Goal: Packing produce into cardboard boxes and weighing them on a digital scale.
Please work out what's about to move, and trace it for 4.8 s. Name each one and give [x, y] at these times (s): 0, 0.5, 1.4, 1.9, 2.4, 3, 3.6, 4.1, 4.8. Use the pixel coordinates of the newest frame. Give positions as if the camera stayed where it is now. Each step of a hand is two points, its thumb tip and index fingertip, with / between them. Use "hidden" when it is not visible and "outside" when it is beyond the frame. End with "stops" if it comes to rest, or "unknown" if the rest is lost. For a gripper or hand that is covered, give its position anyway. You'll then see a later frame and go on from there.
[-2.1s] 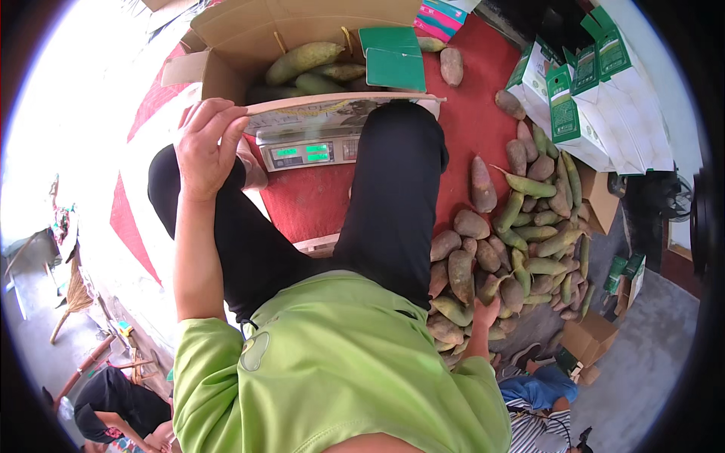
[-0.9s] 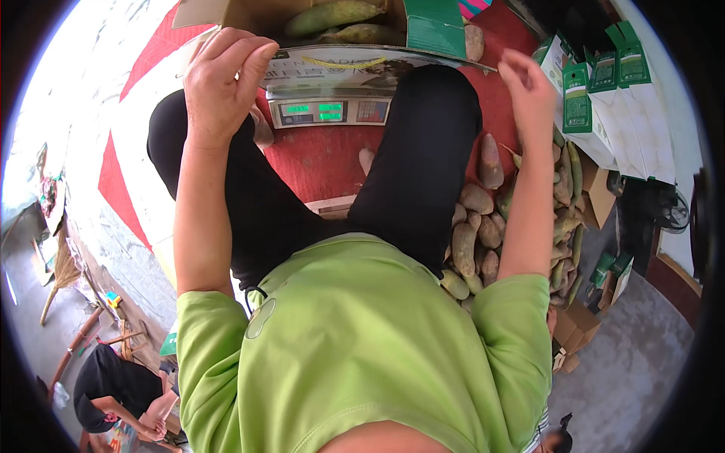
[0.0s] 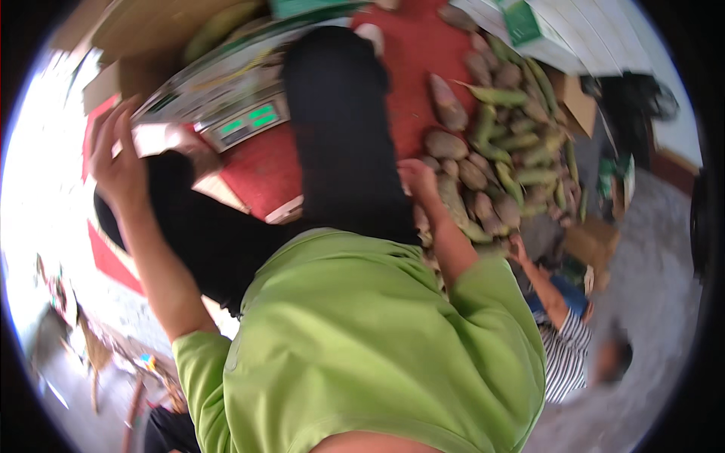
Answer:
green and white cardboard produce box: [204, 57] [204, 57] [204, 57] [195, 32] [206, 40] [169, 50] [81, 278] [203, 338] hidden
left hand: [125, 113]/[131, 99] [121, 121]/[127, 108] [152, 117]/[134, 99] [166, 112]/[154, 83] [159, 89]/[158, 84] [103, 132]/[105, 130] [96, 342]/[92, 341] [208, 375]/[208, 375] [118, 260]/[111, 247]
right hand: [400, 169]/[401, 164] [384, 188]/[386, 184] [408, 121]/[409, 116] outside outside outside [30, 210]/[26, 195] [188, 314]/[187, 309] [93, 88]/[100, 80]

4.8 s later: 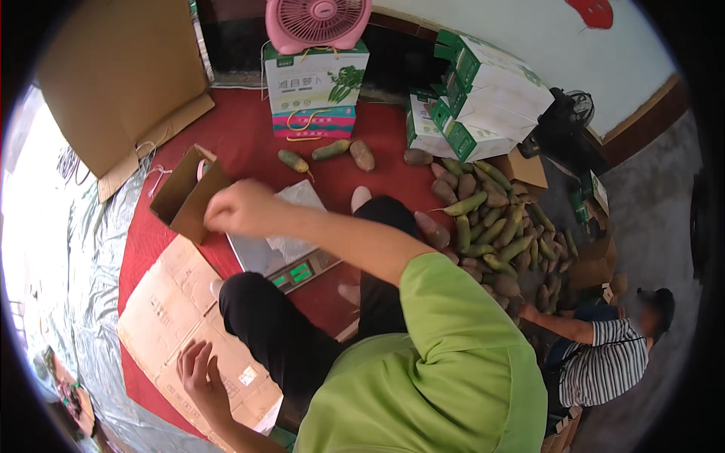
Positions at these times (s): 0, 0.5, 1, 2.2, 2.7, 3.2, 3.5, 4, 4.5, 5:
green and white cardboard produce box: [498, 77] [498, 77] [498, 71] [511, 84] [503, 86] [516, 90] [520, 78] [373, 108] [280, 184] [291, 198]
left hand: [212, 359]/[207, 348] [315, 250]/[319, 240] [300, 245]/[301, 240] [302, 246]/[303, 239] [298, 249]/[298, 242] [296, 250]/[296, 245] [297, 251]/[298, 244] [274, 252]/[249, 212] [236, 266]/[236, 258] [242, 262]/[245, 254]
right hand: [214, 224]/[214, 220] [442, 119]/[444, 115] [478, 93]/[488, 87] [479, 99]/[487, 93] [464, 80]/[477, 81] [506, 92]/[503, 93] [552, 93]/[547, 93] [464, 99]/[455, 95] [351, 141]/[345, 143] [382, 170]/[377, 170]

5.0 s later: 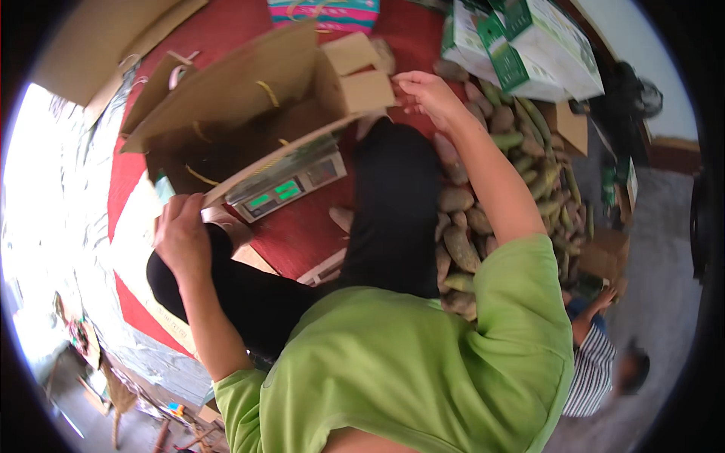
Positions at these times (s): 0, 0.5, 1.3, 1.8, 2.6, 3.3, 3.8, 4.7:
green radish with a long root: hidden [491, 272] [462, 280] [471, 284] [498, 140] [282, 125] hidden hidden
left hand: [195, 207]/[199, 197] [194, 205]/[197, 192] [188, 195]/[188, 188] [193, 203]/[198, 190] [203, 202]/[206, 193] [207, 202]/[211, 192] [201, 197]/[206, 185] [197, 187]/[196, 180]
right hand: [400, 83]/[393, 80] [439, 234]/[437, 233] [462, 285]/[463, 279] [450, 287]/[448, 277] [509, 153]/[528, 122] [306, 127]/[272, 119] [314, 81]/[303, 62] [436, 268]/[445, 267]

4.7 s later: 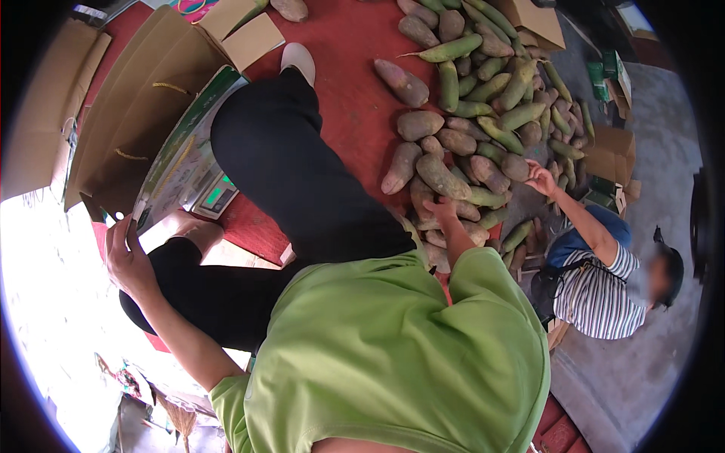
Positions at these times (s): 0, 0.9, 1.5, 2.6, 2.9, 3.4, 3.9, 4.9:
green and white cardboard produce box: [153, 136] [152, 132] [138, 149] [163, 132] [153, 135] [155, 130] [146, 136] [135, 147]
oblong brownish radish: [421, 198] [418, 197] [211, 48] hidden hidden hidden hidden hidden
oblong purplish radish: [400, 168] [400, 168] [400, 168] [400, 168] [400, 168] [395, 170] [381, 145] [125, 112]
left hand: [129, 224]/[127, 218] [139, 232]/[137, 220] [143, 237]/[142, 221] [134, 226]/[134, 213] [131, 234]/[130, 222] [137, 238]/[134, 223] [141, 236]/[136, 223] [144, 235]/[140, 219]
right hand: [423, 202]/[434, 197] [426, 203]/[430, 205] [222, 67]/[226, 30] [424, 141]/[423, 134] [419, 168]/[427, 166] [397, 157]/[421, 156] [378, 159]/[399, 131] [138, 132]/[95, 94]

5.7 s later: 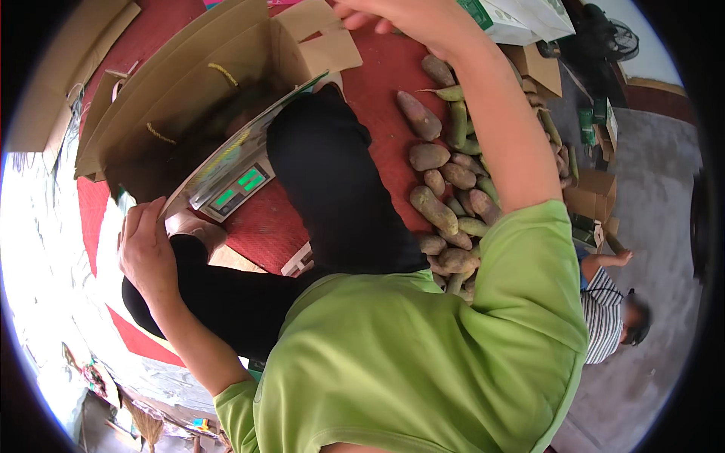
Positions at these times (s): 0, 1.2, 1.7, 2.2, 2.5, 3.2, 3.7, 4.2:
green and white cardboard produce box: [204, 119] [201, 112] [191, 115] [187, 126] [182, 128] [202, 126] [200, 114] [188, 112]
stubby brownish radish: [434, 183] [436, 183] [445, 173] [411, 25] [207, 79] hidden hidden hidden
left hand: [158, 215]/[162, 199] [164, 222]/[162, 205] [175, 215]/[170, 203] [167, 232]/[164, 220] [168, 233]/[164, 213] [151, 224]/[146, 211] [142, 213]/[133, 201] [135, 212]/[124, 205]
right hand: [346, 12]/[341, 0] [427, 183]/[443, 174] [454, 167]/[455, 170] [465, 18]/[444, 5] [215, 54]/[224, 52] [434, 84]/[429, 75] [410, 229]/[409, 228] [426, 249]/[427, 240]

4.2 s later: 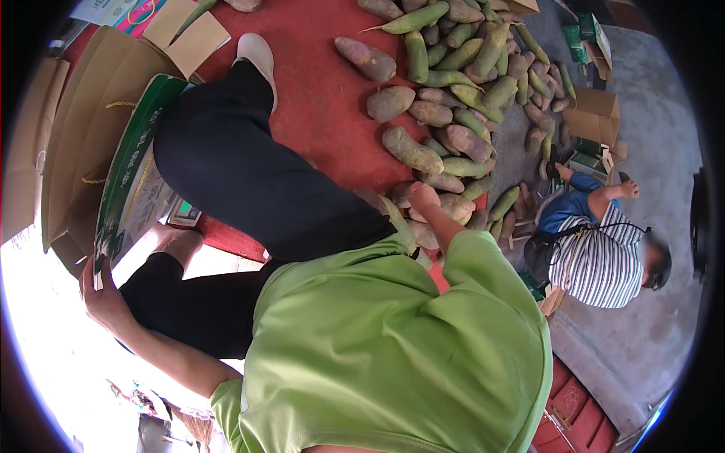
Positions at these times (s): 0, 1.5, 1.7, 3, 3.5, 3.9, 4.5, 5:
green and white cardboard produce box: [113, 153] [104, 168] [102, 168] [117, 153] [112, 151] [114, 150] [110, 160] [105, 171]
tapered reddish-brown radish: [404, 195] [357, 95] outside hidden hidden hidden [138, 136] [138, 136]
plump dark purple radish: [368, 200] hidden hidden hidden [365, 201] [364, 194] [375, 156] outside
left hand: [100, 261]/[92, 258] [116, 278]/[111, 263] [116, 276]/[109, 262] [104, 269]/[100, 264] [100, 268]/[95, 260] [107, 267]/[101, 261] [118, 275]/[111, 263] [111, 269]/[106, 256]
right hand: [410, 199]/[410, 189] [378, 104]/[394, 66] [366, 9]/outside [411, 148]/[410, 144] [376, 212]/[382, 191] [358, 210]/[372, 183] [368, 173]/[379, 140] unknown

